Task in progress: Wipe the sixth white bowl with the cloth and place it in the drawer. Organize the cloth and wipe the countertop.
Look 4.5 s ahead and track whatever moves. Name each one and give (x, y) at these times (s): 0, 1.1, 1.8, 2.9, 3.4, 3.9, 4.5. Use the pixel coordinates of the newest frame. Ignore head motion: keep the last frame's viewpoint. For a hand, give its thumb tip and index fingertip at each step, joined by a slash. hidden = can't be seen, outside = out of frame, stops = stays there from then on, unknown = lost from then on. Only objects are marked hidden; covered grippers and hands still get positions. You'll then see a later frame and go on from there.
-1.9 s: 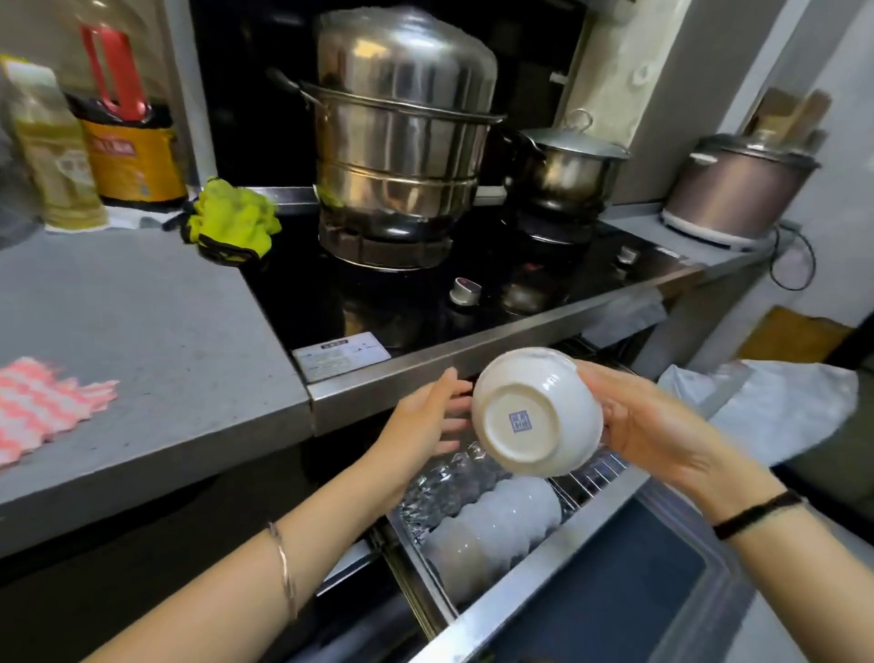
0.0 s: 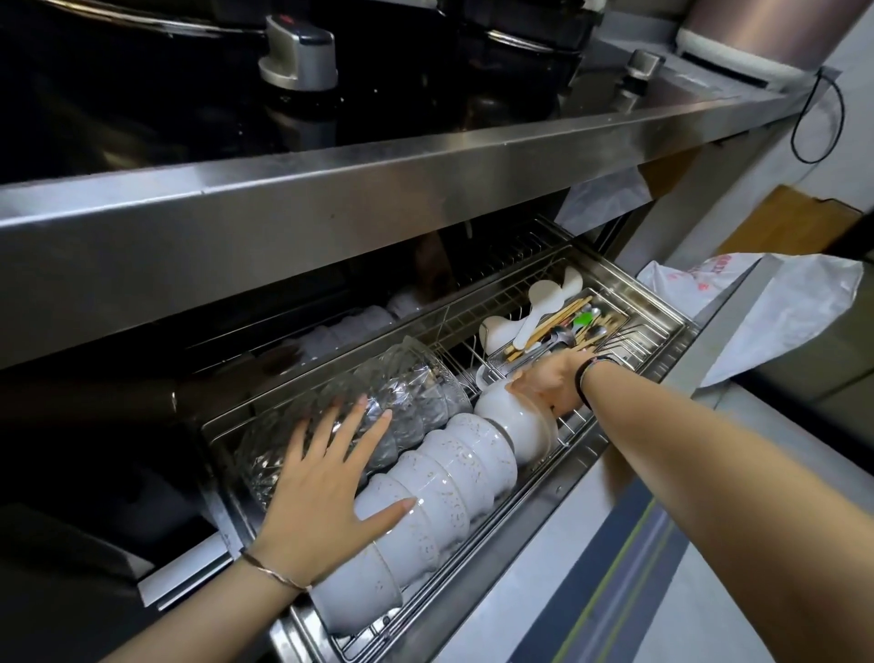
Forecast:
white ceramic bowl: (515, 421) (545, 535) (545, 535) hidden hidden hidden hidden
dish rack drawer with steel handle: (478, 437) (478, 437) (460, 398) (451, 341) (379, 358) stops
left hand: (412, 496)/(379, 422) outside/(397, 548) (72, 479)/(33, 250) (51, 501)/(60, 335) unknown
right hand: (519, 388)/(522, 386) outside/(551, 574) outside/(379, 496) (170, 470)/(246, 324) unknown

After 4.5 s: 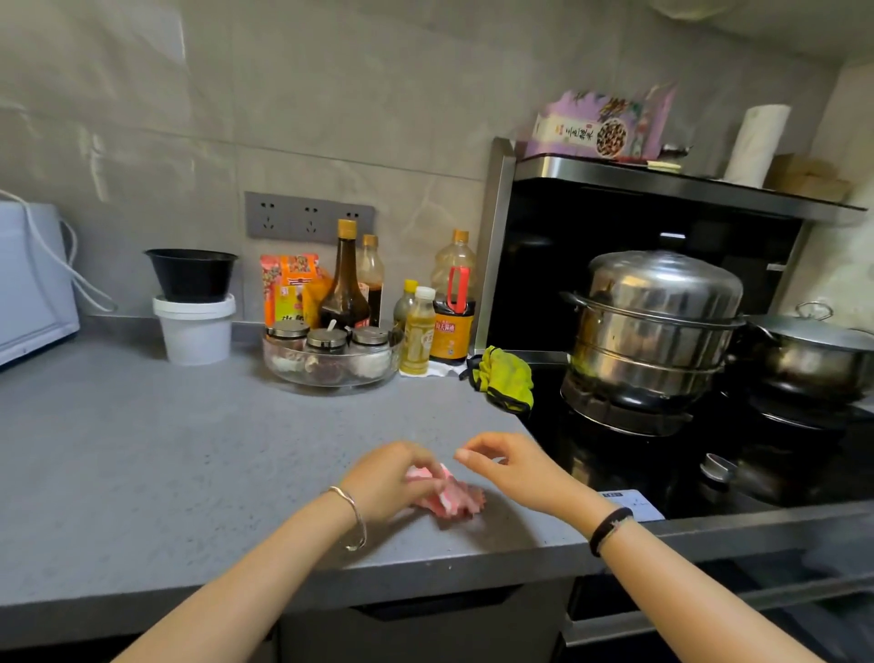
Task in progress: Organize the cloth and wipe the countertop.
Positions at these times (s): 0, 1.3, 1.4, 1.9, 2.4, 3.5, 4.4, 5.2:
pink and white striped cloth: (448, 495) (353, 391) (347, 468) (345, 477) (338, 478) (335, 490) (205, 377) (201, 374)
left hand: (443, 480)/(443, 480) (323, 366)/(341, 358) (317, 440)/(337, 434) (318, 444)/(316, 452) (316, 497)/(326, 469) (313, 489)/(309, 479) (178, 369)/(177, 365) (377, 346)/(378, 352)
right hand: (455, 453)/(453, 461) (367, 384)/(360, 379) (368, 458)/(361, 458) (364, 453)/(368, 458) (339, 501)/(338, 482) (342, 482)/(354, 485) (229, 370)/(225, 371) (448, 364)/(452, 368)

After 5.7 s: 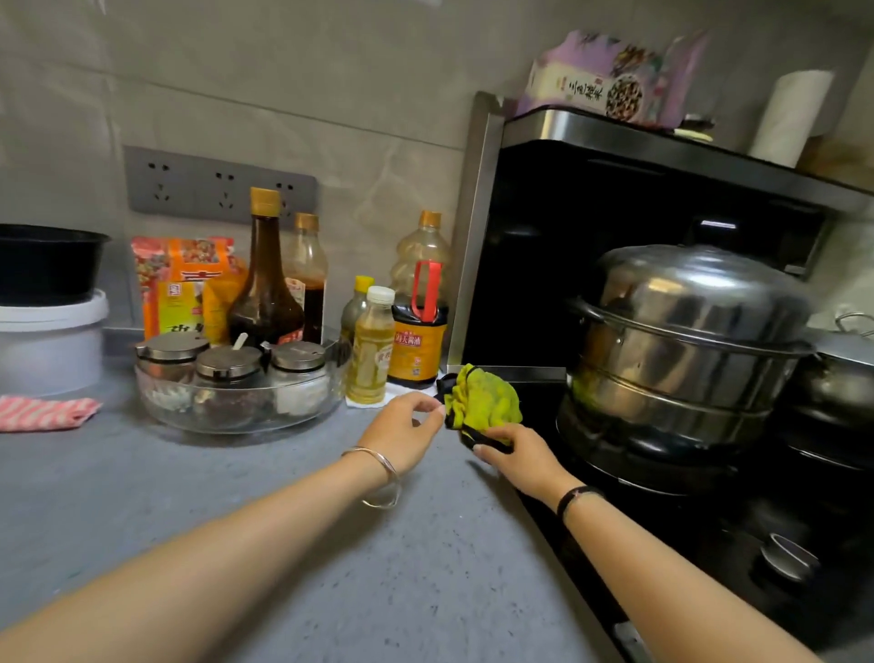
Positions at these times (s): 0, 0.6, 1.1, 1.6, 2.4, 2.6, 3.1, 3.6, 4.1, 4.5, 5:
lime green towel with black trim: (482, 405) (473, 441) (434, 443) (458, 449) (425, 498) (427, 452) (437, 522) outside outside outside (268, 540)
left hand: (443, 403)/(442, 402) (455, 378)/(466, 331) (423, 268)/(458, 271) (274, 349)/(300, 353) (400, 490)/(408, 450) (409, 430)/(413, 406) (437, 458)/(436, 443) outside outside/(77, 654) outside/(373, 617) (190, 458)/(187, 430)
right hand: (472, 449)/(481, 436) (533, 266)/(542, 251) (499, 357)/(513, 292) (508, 454)/(516, 452) (436, 495)/(445, 457) (436, 433)/(443, 411) (461, 457)/(461, 439) outside/(427, 612) outside/(190, 660) outside/(452, 611) (191, 454)/(257, 424)

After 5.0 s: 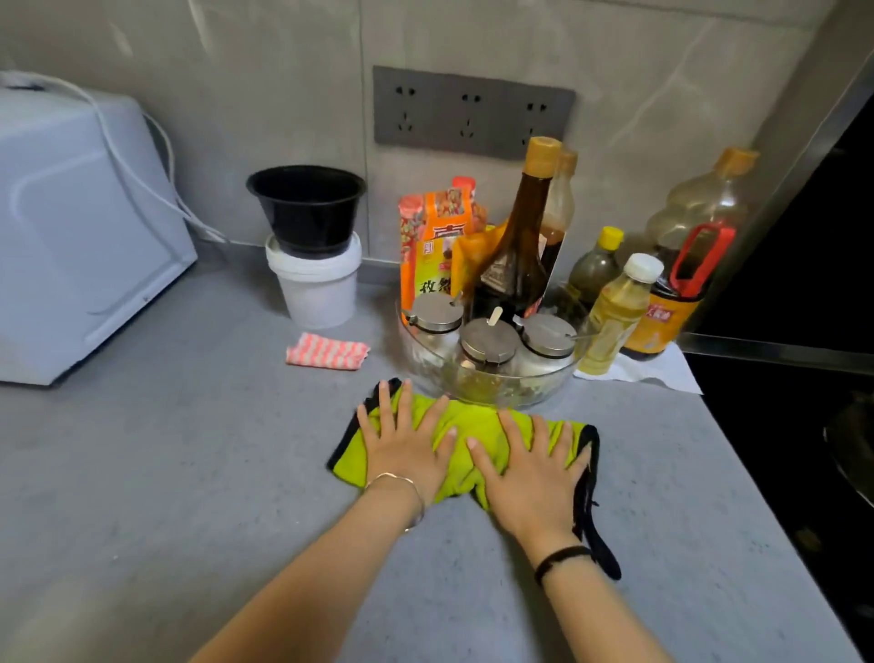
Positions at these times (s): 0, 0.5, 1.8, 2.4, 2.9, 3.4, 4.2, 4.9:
lime green towel with black trim: (466, 448) (381, 600) (172, 466) (539, 580) (545, 591) (641, 582) outside (669, 648)
left hand: (454, 423)/(441, 387) (362, 580)/(356, 537) (159, 446)/(160, 403) (520, 555)/(468, 501) (658, 537)/(623, 478) (714, 450)/(709, 466) outside outside/(630, 654)
right hand: (477, 443)/(505, 398) (363, 623)/(408, 525) (156, 478)/(216, 409) (591, 600)/(596, 511) (680, 638)/(710, 598) (780, 555)/(769, 556) outside outside

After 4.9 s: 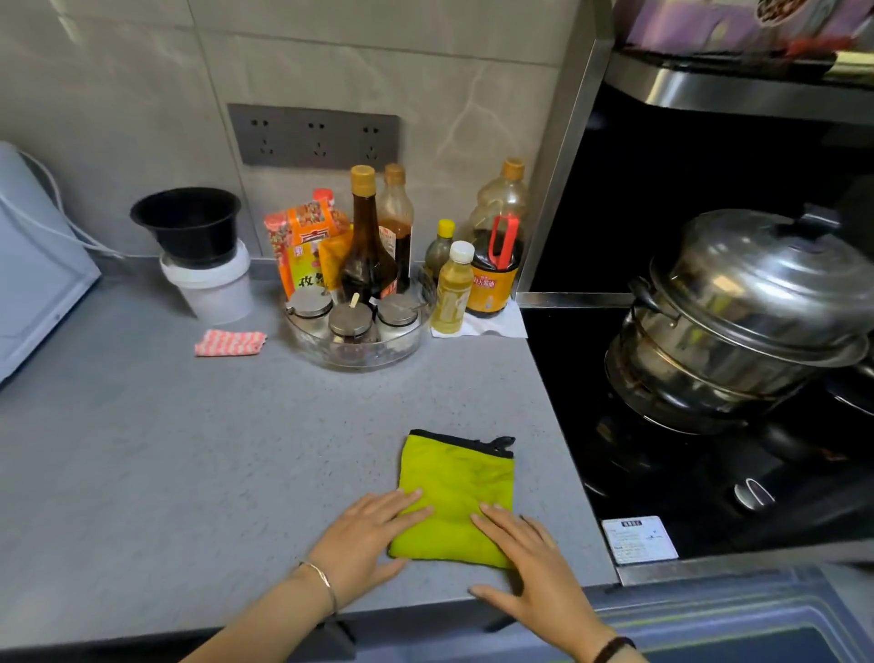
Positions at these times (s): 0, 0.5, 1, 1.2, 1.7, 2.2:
lime green towel with black trim: (456, 498) (452, 524) (464, 535) (471, 517) (543, 367) (526, 339)
left hand: (411, 580)/(435, 506) (410, 482)/(394, 475) (439, 512)/(428, 465) (454, 474)/(453, 423) (459, 395)/(445, 367) (461, 396)/(445, 368)
right hand: (468, 584)/(468, 516) (489, 509)/(494, 493) (445, 539)/(451, 502) (449, 501)/(460, 492) (551, 352)/(541, 360) (524, 341)/(523, 356)

